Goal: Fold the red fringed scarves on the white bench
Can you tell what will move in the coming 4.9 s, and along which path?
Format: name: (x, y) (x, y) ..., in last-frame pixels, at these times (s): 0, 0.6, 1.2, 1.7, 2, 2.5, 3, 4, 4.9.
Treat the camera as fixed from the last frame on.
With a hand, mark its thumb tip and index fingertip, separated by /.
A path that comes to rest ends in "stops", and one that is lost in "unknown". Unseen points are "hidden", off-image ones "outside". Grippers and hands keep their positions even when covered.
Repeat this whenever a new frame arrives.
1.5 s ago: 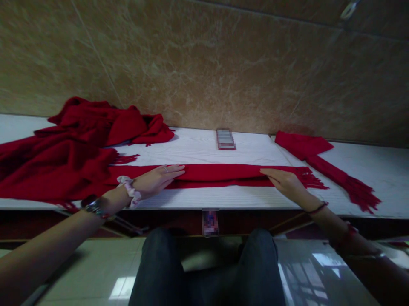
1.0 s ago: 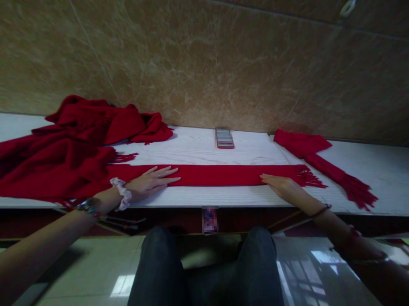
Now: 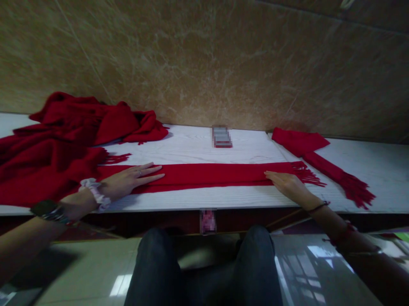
red fringed scarf: (189, 176) (188, 177) (189, 179) (197, 176) (194, 164) (190, 163) (187, 162) (184, 164) (182, 161)
left hand: (140, 177)/(161, 175) (144, 177)/(156, 181) (148, 178)/(156, 183) (194, 179)/(200, 168) (186, 166)/(192, 154) (215, 169)/(214, 154) (214, 175)/(220, 161) (206, 168)/(213, 163) (206, 162)/(209, 158)
right hand: (275, 179)/(264, 177) (276, 182)/(268, 180) (278, 184)/(270, 188) (229, 178)/(221, 168) (220, 167)/(216, 156) (224, 163)/(220, 154) (240, 158)/(237, 150) (221, 165)/(215, 161) (241, 157)/(237, 155)

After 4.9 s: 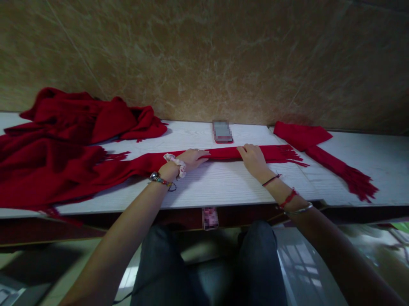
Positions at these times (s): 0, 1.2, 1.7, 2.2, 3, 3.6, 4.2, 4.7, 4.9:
left hand: (207, 159)/(210, 155) (230, 167)/(235, 159) (235, 162)/(243, 159) (230, 163)/(240, 162) (233, 166)/(243, 162) (228, 160)/(247, 157) (237, 157)/(245, 156) (237, 157)/(247, 157) (237, 156)/(242, 157)
right hand: (243, 153)/(238, 151) (261, 158)/(259, 153) (271, 164)/(266, 161) (273, 163)/(266, 162) (286, 161)/(278, 161) (281, 162)/(272, 162) (282, 156)/(273, 156) (280, 163)/(276, 160) (282, 159)/(278, 160)

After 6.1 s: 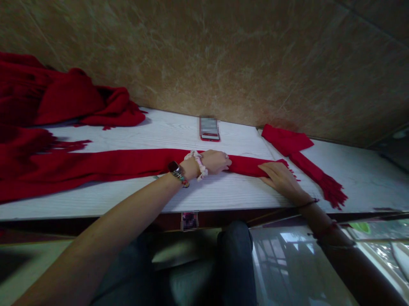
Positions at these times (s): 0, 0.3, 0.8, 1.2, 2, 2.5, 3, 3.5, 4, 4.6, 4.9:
red fringed scarf: (166, 159) (164, 161) (164, 161) (165, 161) (166, 164) (167, 164) (166, 164) (167, 164) (166, 166) (158, 166) (156, 166)
left hand: (226, 168)/(224, 169) (227, 165)/(224, 166) (226, 167)/(226, 168) (228, 167)/(225, 168) (224, 180)/(238, 177) (229, 171)/(232, 160) (228, 170)/(228, 157) (228, 172)/(230, 158) (231, 174)/(227, 156) (181, 169)/(181, 155) (167, 169)/(168, 155)
right hand: (259, 176)/(257, 168) (241, 165)/(238, 164) (248, 169)/(240, 165) (259, 171)/(254, 168) (281, 175)/(274, 173) (246, 164)/(241, 156) (239, 165)/(235, 154) (271, 159)/(271, 152) (242, 162)/(238, 153) (247, 163)/(244, 154) (243, 161)/(241, 152)

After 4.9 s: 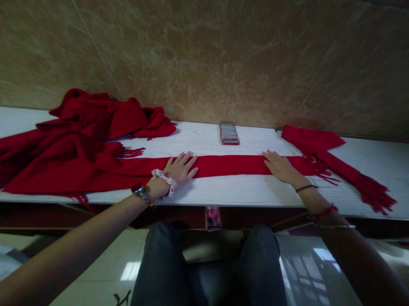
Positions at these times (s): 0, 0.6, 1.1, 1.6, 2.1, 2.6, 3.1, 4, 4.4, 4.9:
red fringed scarf: (185, 167) (185, 169) (181, 169) (180, 169) stops
left hand: (195, 169)/(195, 157) (175, 168)/(174, 158) (164, 168)/(163, 157) (162, 177)/(168, 163) (125, 180)/(150, 169) (122, 176)/(144, 169) (129, 171)/(153, 159) (138, 179)/(155, 171) (130, 167)/(151, 162) (125, 179)/(147, 170)
right hand: (263, 161)/(260, 153) (210, 169)/(204, 160) (193, 167)/(189, 156) (187, 179)/(183, 164) (200, 173)/(183, 170) (197, 176)/(180, 178) (196, 175)/(179, 175) (197, 178)/(181, 178) (197, 179)/(181, 179) (195, 181)/(180, 178)

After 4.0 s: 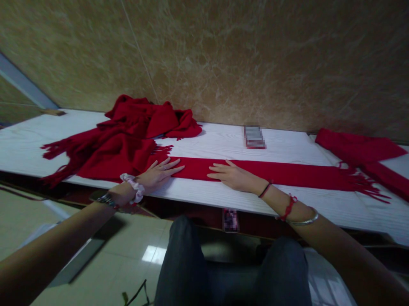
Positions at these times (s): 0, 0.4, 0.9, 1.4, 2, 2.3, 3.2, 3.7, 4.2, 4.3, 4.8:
red fringed scarf: (203, 169) (203, 169) (204, 169) (204, 169) (203, 169) (202, 169) (204, 169) (201, 167) (203, 167) (209, 167) (215, 167)
left hand: (170, 175)/(183, 168) (164, 163)/(180, 159) (159, 173)/(177, 166) (196, 170)/(200, 159) (196, 169)/(195, 158) (194, 170)/(198, 162) (193, 169)/(194, 156) (190, 168)/(190, 156) (192, 165)/(195, 154) (203, 163)/(205, 153) (209, 167)/(212, 156)
right hand: (223, 179)/(208, 178) (222, 180)/(207, 178) (221, 182)/(207, 177) (218, 182)/(206, 176) (208, 177)/(206, 163) (209, 177)/(206, 163) (236, 173)/(232, 160) (209, 172)/(208, 160) (239, 169)/(239, 158) (237, 169)/(236, 157) (276, 171)/(272, 160)

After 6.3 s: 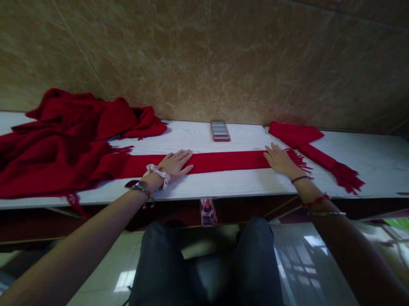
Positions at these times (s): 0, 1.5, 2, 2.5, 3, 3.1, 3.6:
left hand: (191, 166)/(192, 154) (236, 163)/(240, 156) (236, 162)/(239, 155) (239, 167)/(241, 159) (239, 170)/(243, 163) (238, 168)/(242, 163) (237, 168)/(238, 167)

